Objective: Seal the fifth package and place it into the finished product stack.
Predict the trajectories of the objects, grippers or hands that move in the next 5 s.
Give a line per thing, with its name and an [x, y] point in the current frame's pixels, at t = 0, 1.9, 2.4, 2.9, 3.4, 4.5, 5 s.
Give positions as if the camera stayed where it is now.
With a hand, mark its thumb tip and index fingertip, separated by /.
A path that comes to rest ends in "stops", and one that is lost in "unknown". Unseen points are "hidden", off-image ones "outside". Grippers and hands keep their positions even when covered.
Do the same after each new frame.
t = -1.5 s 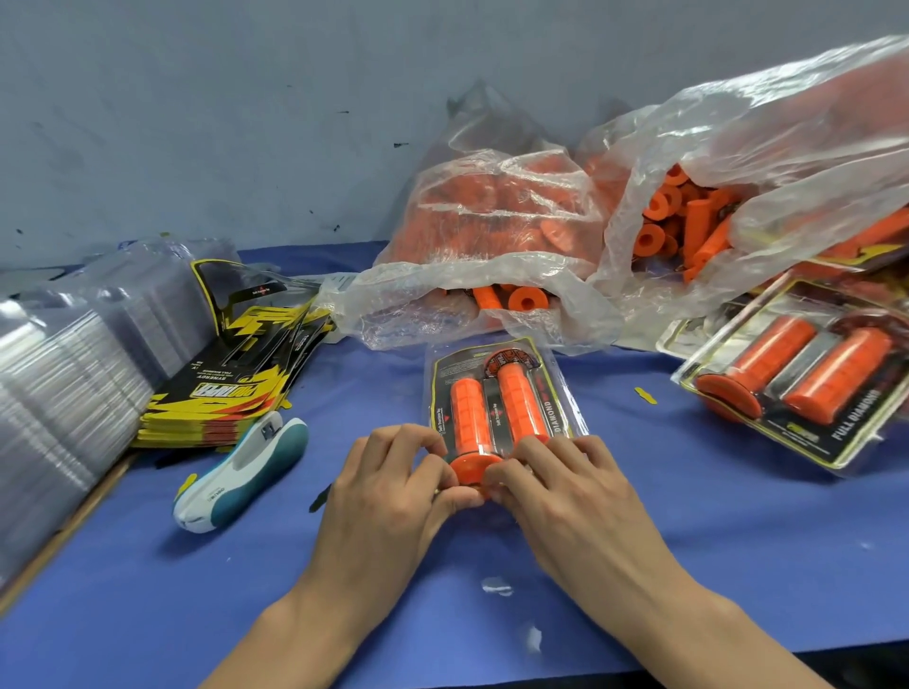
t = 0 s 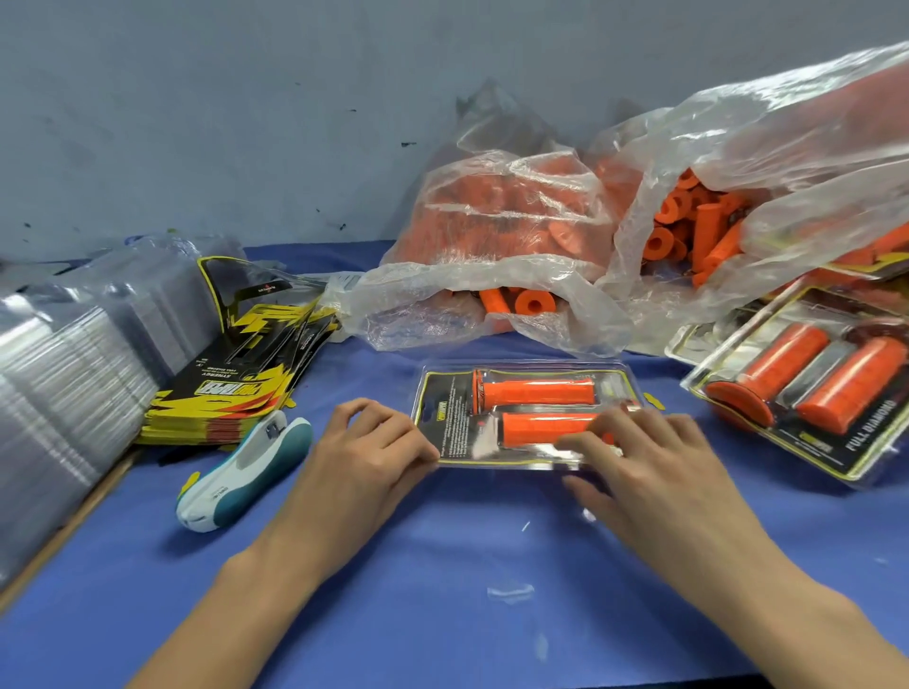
blister pack with two orange grips: [528, 415] [547, 418] [502, 409] [497, 409] [498, 411] [504, 408] [512, 407]
teal and white stapler: [244, 472] [399, 524] [363, 501] [521, 529] [547, 493] [550, 505] [544, 505]
left hand: [431, 447]/[421, 455] [459, 424]/[462, 448] [401, 406]/[421, 435] [548, 443]/[560, 501] [560, 415]/[599, 465] [565, 424]/[590, 474] [563, 433]/[589, 484]
right hand: [579, 470]/[572, 451] [534, 478]/[493, 451] [631, 473]/[588, 447] [636, 489]/[575, 444] [615, 474]/[571, 448] [589, 471]/[558, 417] [579, 468]/[555, 430]

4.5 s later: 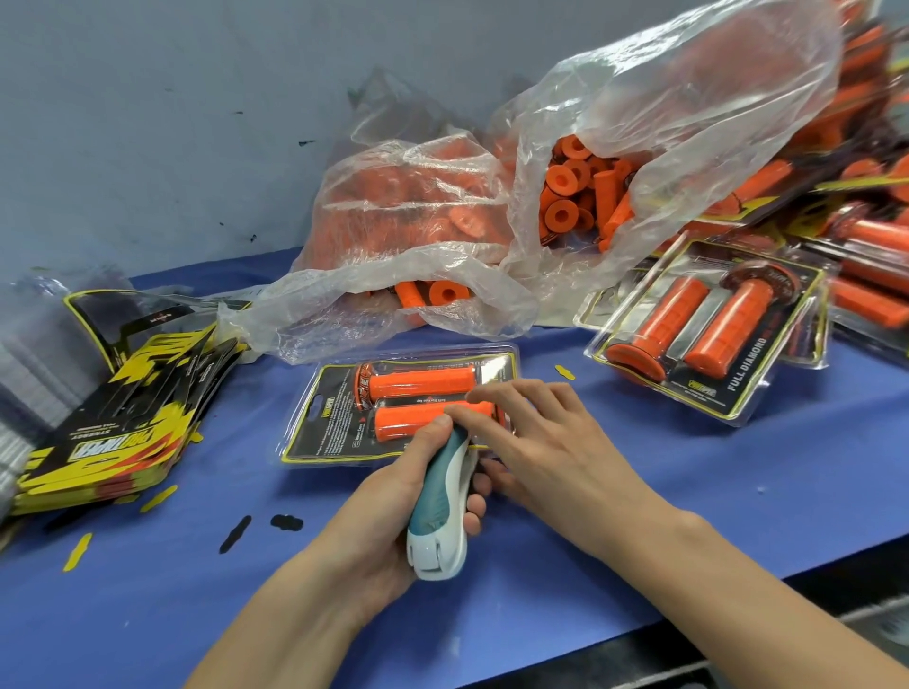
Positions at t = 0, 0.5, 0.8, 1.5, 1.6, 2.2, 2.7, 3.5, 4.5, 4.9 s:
blister pack with two orange grips: [405, 406] [415, 403] [416, 400] [412, 409] [409, 414] [438, 419] [433, 451] [470, 468] [491, 488] [483, 464]
teal and white stapler: [442, 500] [440, 501] [331, 539] [185, 497] stops
left hand: [460, 413]/[496, 457] [461, 422]/[498, 467] [436, 468]/[423, 422] [433, 483]/[432, 448] [430, 469]/[441, 456] [407, 482]/[398, 497] [364, 503]/[370, 489] [407, 503]/[398, 485] [465, 530]/[463, 544] [519, 559]/[512, 578]
right hand: [495, 454]/[461, 405] [487, 453]/[462, 419] [498, 449]/[483, 436] [490, 451]/[504, 455] [493, 459]/[504, 460] [534, 440]/[519, 424] [560, 420]/[492, 417] [501, 404]/[473, 391] [530, 410]/[462, 403] [531, 391]/[474, 377]

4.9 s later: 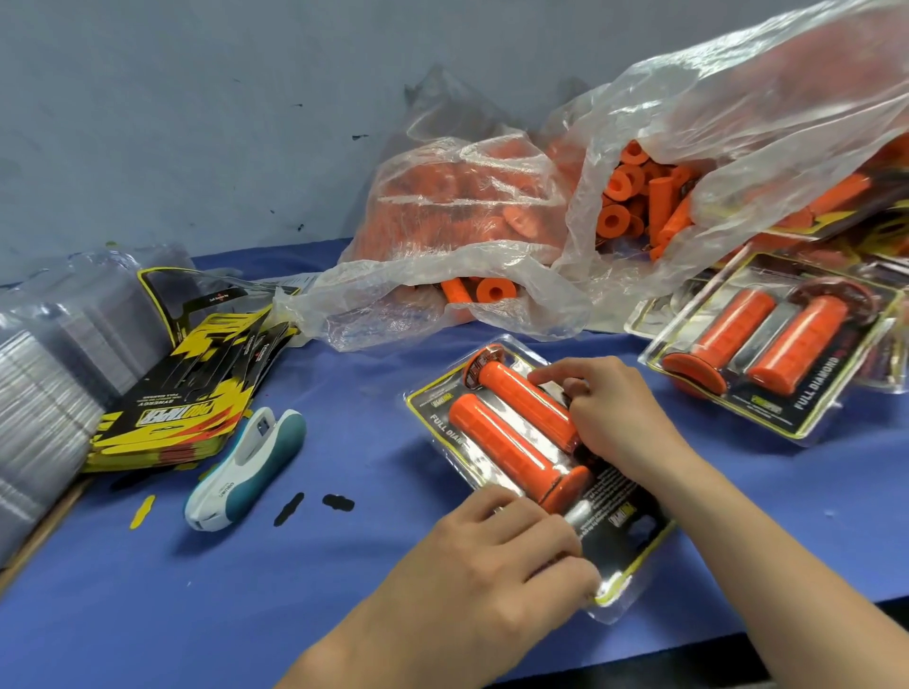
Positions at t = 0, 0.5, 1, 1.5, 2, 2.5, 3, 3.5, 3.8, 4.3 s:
blister pack with two orange grips: [537, 462] [503, 452] [506, 444] [498, 447] [458, 411] [442, 406] [441, 402] stops
teal and white stapler: [247, 469] [247, 469] [247, 469] [247, 469] [247, 469] [259, 452] [269, 443] [414, 512] [434, 495] [435, 500]
left hand: [578, 558]/[569, 576] [598, 522]/[568, 548] [514, 493]/[516, 505] [401, 451]/[395, 462] [373, 452]/[370, 445] [295, 466]/[244, 434] [310, 403]/[277, 425] [446, 441]/[466, 509] [472, 426]/[491, 485] [474, 428]/[493, 486]
right hand: [584, 394]/[527, 375] [568, 370]/[557, 355] [562, 376]/[565, 390] [562, 371]/[560, 360] [527, 467]/[523, 468] [499, 462]/[514, 469] [499, 465]/[502, 468] [496, 460]/[492, 462] [490, 465]/[489, 470] [494, 471]/[470, 424]

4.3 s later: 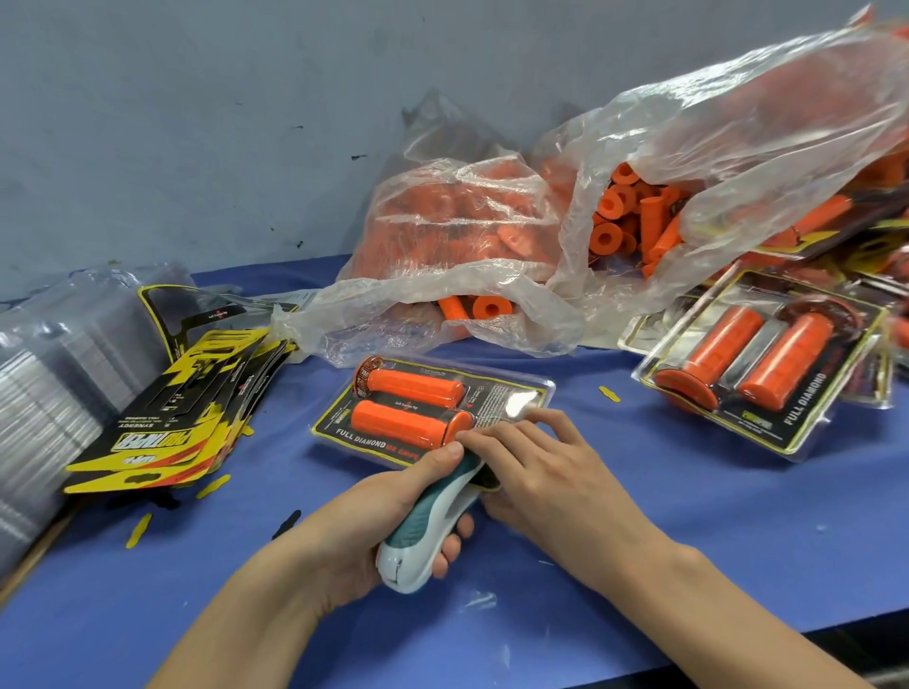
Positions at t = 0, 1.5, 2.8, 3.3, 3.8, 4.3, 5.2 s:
blister pack with two orange grips: [433, 416] [453, 379] [492, 384] [563, 336] [775, 170] outside outside
teal and white stapler: [430, 517] [226, 468] stops
left hand: [469, 446]/[489, 503] [390, 384]/[388, 385] [401, 371]/[456, 383] [529, 349]/[539, 361] [746, 186]/[782, 258] outside outside
right hand: [489, 487]/[466, 441] [500, 361]/[559, 262] [577, 347]/[532, 372] [678, 298]/[619, 312] outside/[883, 244] outside outside/[833, 259]

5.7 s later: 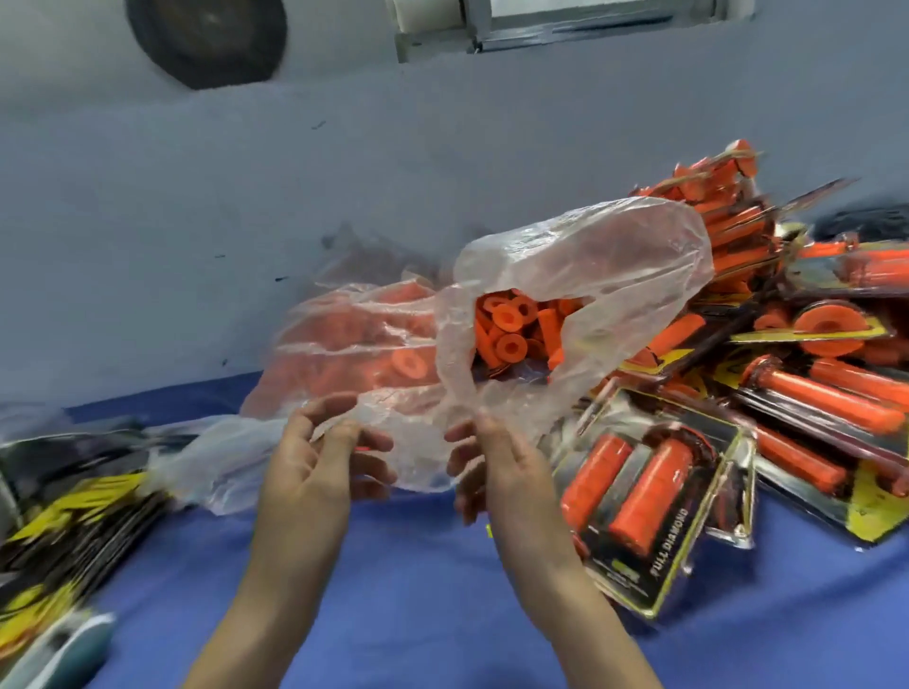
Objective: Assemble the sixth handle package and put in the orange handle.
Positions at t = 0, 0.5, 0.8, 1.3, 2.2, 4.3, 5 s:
clear plastic clamshell: hidden hidden outside outside outside [2, 543] [85, 558]
left hand: [349, 422]/[360, 401] outside outside outside outside outside outside
right hand: [476, 411]/[442, 447] [35, 662]/[12, 642] outside outside outside [382, 451]/[353, 451] [370, 527]/[399, 518]

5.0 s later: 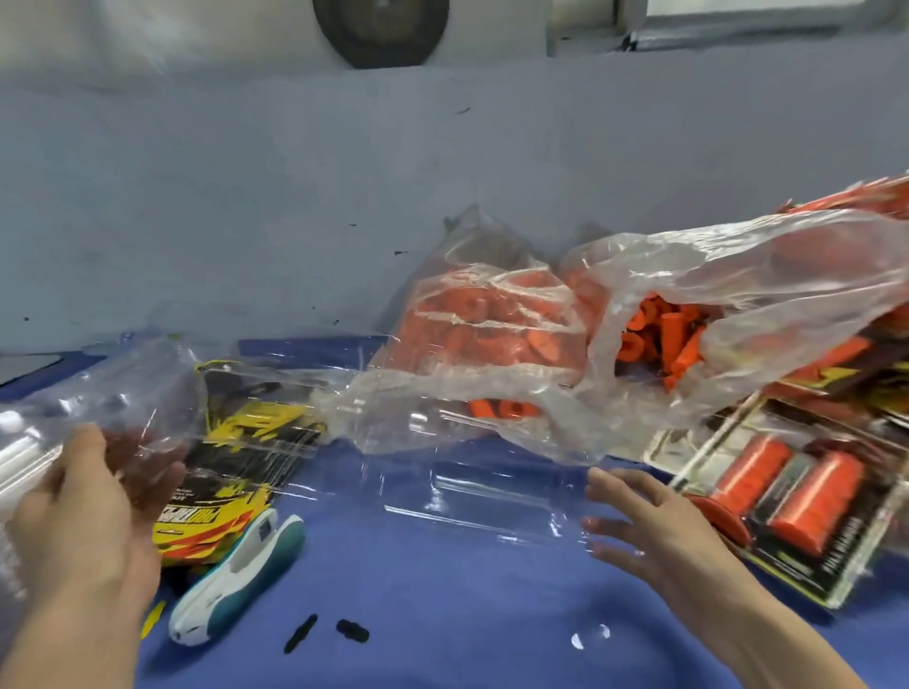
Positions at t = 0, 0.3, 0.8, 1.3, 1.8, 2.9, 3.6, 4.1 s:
clear plastic clamshell: [355, 455] [350, 438] [449, 440] [452, 430] [508, 549] [569, 535] stops
yellow and black logo card: [227, 476] [227, 476] [227, 476] [227, 476] [227, 476] [209, 479] [211, 484] [255, 407]
left hand: [79, 430]/[122, 422] [121, 432]/[151, 412] [394, 443]/[397, 432] [356, 439]/[378, 453] [440, 465]/[439, 462] [234, 513]/[231, 518] [241, 482]/[238, 497] [236, 424]/[238, 431]
right hand: [592, 474]/[587, 476] [585, 476]/[599, 482] [503, 493]/[521, 497] [649, 434]/[555, 420] [669, 561]/[649, 546] [501, 539]/[483, 518] [485, 544]/[465, 520] [421, 540]/[422, 467]

